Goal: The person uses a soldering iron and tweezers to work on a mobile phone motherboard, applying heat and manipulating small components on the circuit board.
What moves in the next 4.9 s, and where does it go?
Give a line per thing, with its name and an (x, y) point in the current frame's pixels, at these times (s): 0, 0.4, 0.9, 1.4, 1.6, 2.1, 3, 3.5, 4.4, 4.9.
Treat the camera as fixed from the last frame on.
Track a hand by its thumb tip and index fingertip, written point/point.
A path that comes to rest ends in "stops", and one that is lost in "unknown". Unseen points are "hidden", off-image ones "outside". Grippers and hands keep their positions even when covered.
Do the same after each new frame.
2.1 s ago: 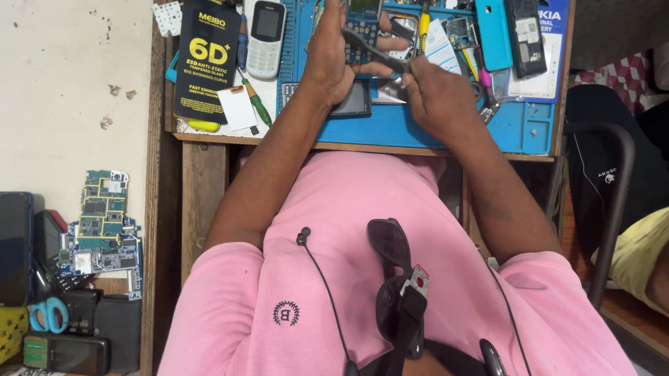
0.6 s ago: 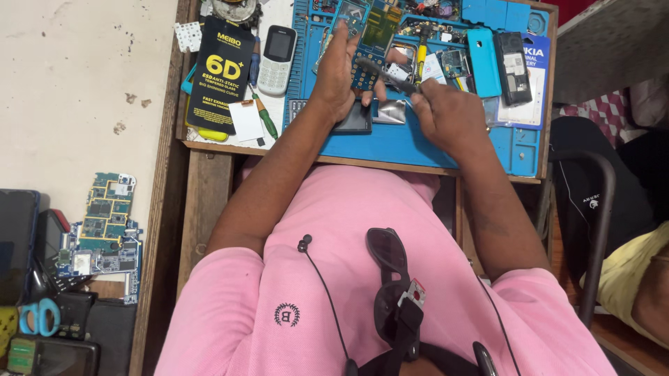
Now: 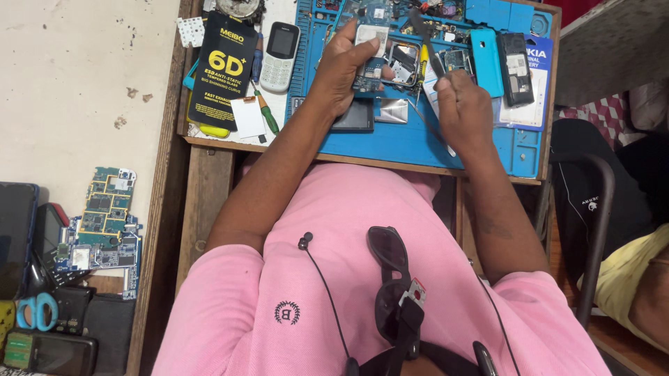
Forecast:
black cleaning brush: (435, 61) (432, 57) (411, 60) (425, 47) (419, 46) (433, 46) (431, 44) (422, 50) (402, 65) (404, 65)
blue phone motherboard with keypad contacts and silver shield: (371, 47) (377, 50) (378, 40) (380, 43) (379, 42) (375, 39) (378, 37) (375, 32) (364, 25) (359, 21)
left hand: (378, 40)/(384, 23) (360, 17)/(391, 26) outside/(392, 25) outside/(395, 23) outside/(394, 19) (364, 4)/(392, 27) outside/(397, 17) outside/(393, 15) outside outside
right hand: (443, 81)/(440, 87) (438, 75)/(441, 77) (427, 75)/(431, 73) (427, 64)/(434, 64) (425, 65)/(433, 67) (442, 61)/(448, 60) (438, 59)/(444, 57) (425, 66)/(431, 63) (414, 81)/(420, 75) (420, 80)/(425, 71)

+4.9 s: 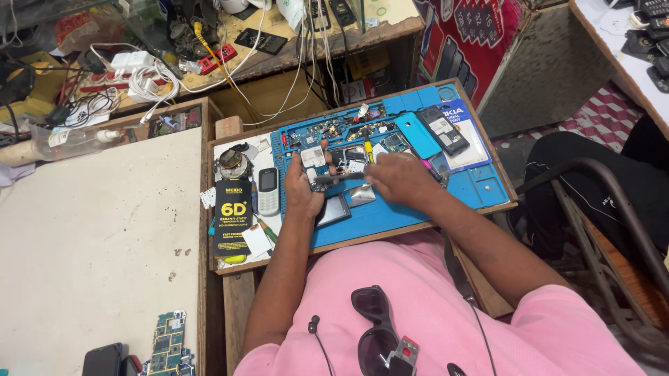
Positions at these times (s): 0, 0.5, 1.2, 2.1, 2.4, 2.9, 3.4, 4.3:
blue phone motherboard with keypad contacts and silver shield: (314, 162) (312, 159) (310, 156) (314, 158) (314, 157) (325, 162) stops
left hand: (293, 152)/(324, 142) (291, 151)/(321, 140) (290, 150)/(319, 139) (294, 152)/(322, 141) (295, 151)/(323, 141) (303, 150)/(334, 145) (301, 150)/(341, 149) (306, 152)/(333, 146)

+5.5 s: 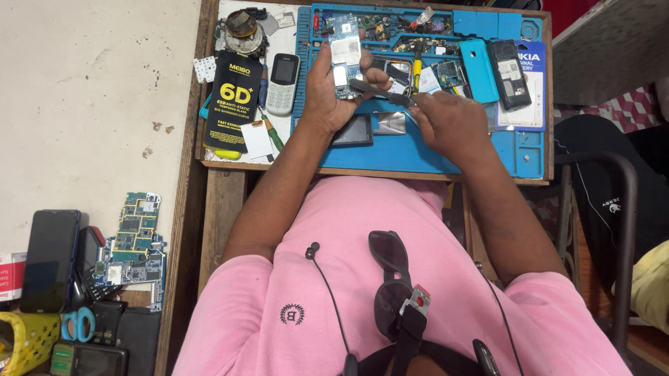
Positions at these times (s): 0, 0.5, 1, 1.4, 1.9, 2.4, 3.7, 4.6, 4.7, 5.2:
black cleaning brush: (397, 98) (389, 112) (398, 101) (412, 88) (439, 59) (417, 76) (415, 72) (416, 82) (408, 79) (435, 57)
blue phone motherboard with keypad contacts and silver shield: (345, 56) (344, 57) (358, 61) (372, 67) (375, 73) (379, 74) (379, 71) (361, 59) (365, 59) (370, 62)
left hand: (321, 41)/(361, 32) (319, 42)/(361, 33) (334, 40)/(378, 44) (352, 45)/(382, 61) (361, 48)/(381, 68) (368, 48)/(386, 64) (367, 55)/(384, 70) (341, 39)/(369, 53) (346, 39)/(374, 54) (351, 41)/(380, 59)
right hand: (413, 111)/(418, 103) (405, 123)/(411, 117) (414, 114)/(420, 105) (430, 100)/(435, 94) (450, 78)/(455, 77) (430, 91)/(438, 91) (425, 90)/(431, 96) (428, 95)/(435, 95) (420, 98)/(431, 101) (445, 77)/(452, 80)

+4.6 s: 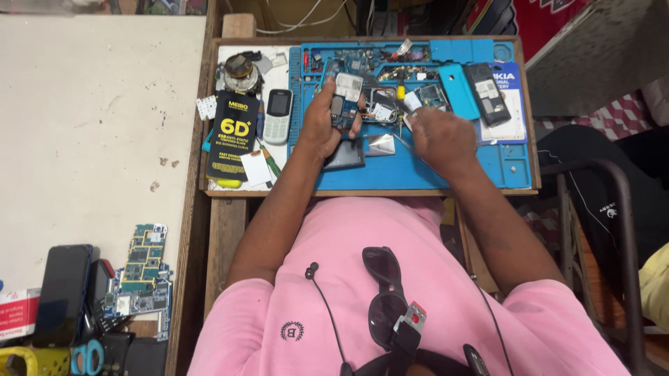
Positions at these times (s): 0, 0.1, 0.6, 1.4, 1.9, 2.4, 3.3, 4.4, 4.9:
black cleaning brush: (400, 109) (392, 106) (415, 86) (387, 104) (396, 101) (409, 97) (397, 113) (373, 120) (359, 139)
blue phone motherboard with keypad contacts and silver shield: (348, 92) (352, 91) (356, 94) (355, 91) (356, 89) (357, 95) (353, 104) (329, 84) (326, 85)
left hand: (329, 76)/(355, 86) (333, 76)/(359, 86) (337, 77)/(365, 91) (353, 88)/(361, 85) (356, 93)/(351, 78) (357, 99)/(354, 72) (305, 85)/(357, 71) (305, 74)/(337, 59) (299, 73)/(336, 55)
right hand: (412, 119)/(418, 119) (405, 123)/(416, 124) (426, 102)/(433, 104) (402, 128)/(401, 112) (407, 126)/(407, 102) (417, 119)/(417, 94) (409, 126)/(402, 106) (390, 143)/(381, 117) (376, 154)/(361, 130)

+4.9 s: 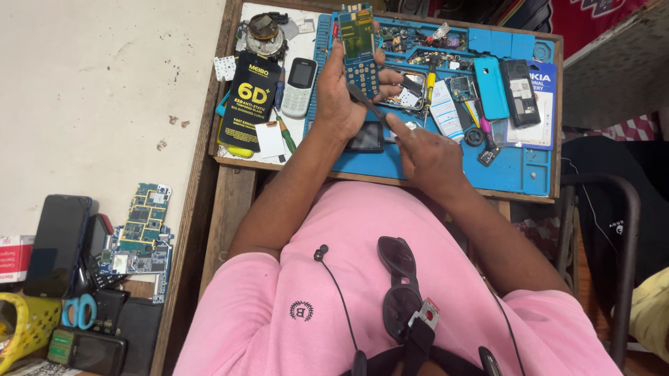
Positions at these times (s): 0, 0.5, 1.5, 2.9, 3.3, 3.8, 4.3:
black cleaning brush: (385, 120) (398, 95) (394, 123) (448, 78) (451, 78) (447, 81) (444, 81)
blue phone motherboard with keypad contacts and silver shield: (359, 55) (363, 51) (360, 53) (300, 52) (317, 49) (331, 53) (318, 67)
teal phone motherboard with SIM slots: (375, 56) (375, 56) (375, 56) (375, 56) (375, 56) (375, 56) (394, 65)
left hand: (331, 38)/(374, 23) (336, 37)/(377, 25) (334, 36)/(376, 26) (288, 14)/(305, 26) (311, 44)/(300, 33) (364, 80)/(344, 56) (371, 82)/(357, 67)
right hand: (400, 139)/(390, 111) (407, 125)/(401, 95) (412, 140)/(399, 116) (453, 101)/(461, 76) (455, 98)/(464, 73) (452, 104)/(457, 80) (450, 103)/(453, 81)

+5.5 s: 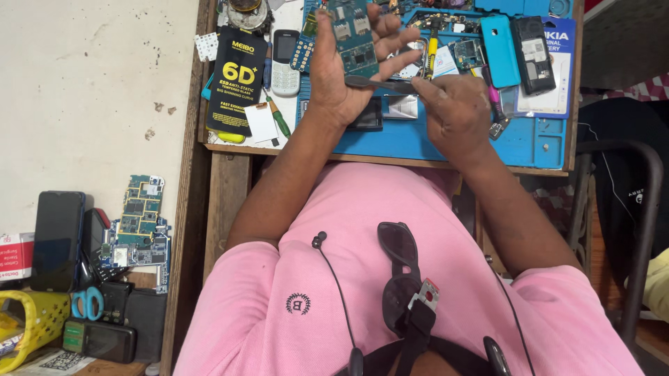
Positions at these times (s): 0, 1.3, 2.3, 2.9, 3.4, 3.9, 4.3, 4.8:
black cleaning brush: (402, 87) (410, 68) (436, 51) (452, 41) (438, 55) (442, 50) (442, 52) (428, 60)
teal phone motherboard with SIM slots: (353, 31) (371, 33) (393, 58) (395, 56) (389, 54) (381, 46) stops
left hand: (310, 12)/(373, 9) (339, 18)/(394, 7) (372, 24)/(413, 37) (370, 25)/(419, 33) (369, 19)/(413, 36) (364, 14)/(405, 18) (360, 12)/(403, 17) (358, 13)/(401, 21)
right hand: (429, 94)/(418, 82) (437, 85)/(429, 63) (452, 71)/(453, 47) (466, 65)/(468, 41) (452, 78)/(453, 54) (453, 78)/(460, 54) (453, 84)/(456, 58) (434, 92)/(443, 64)

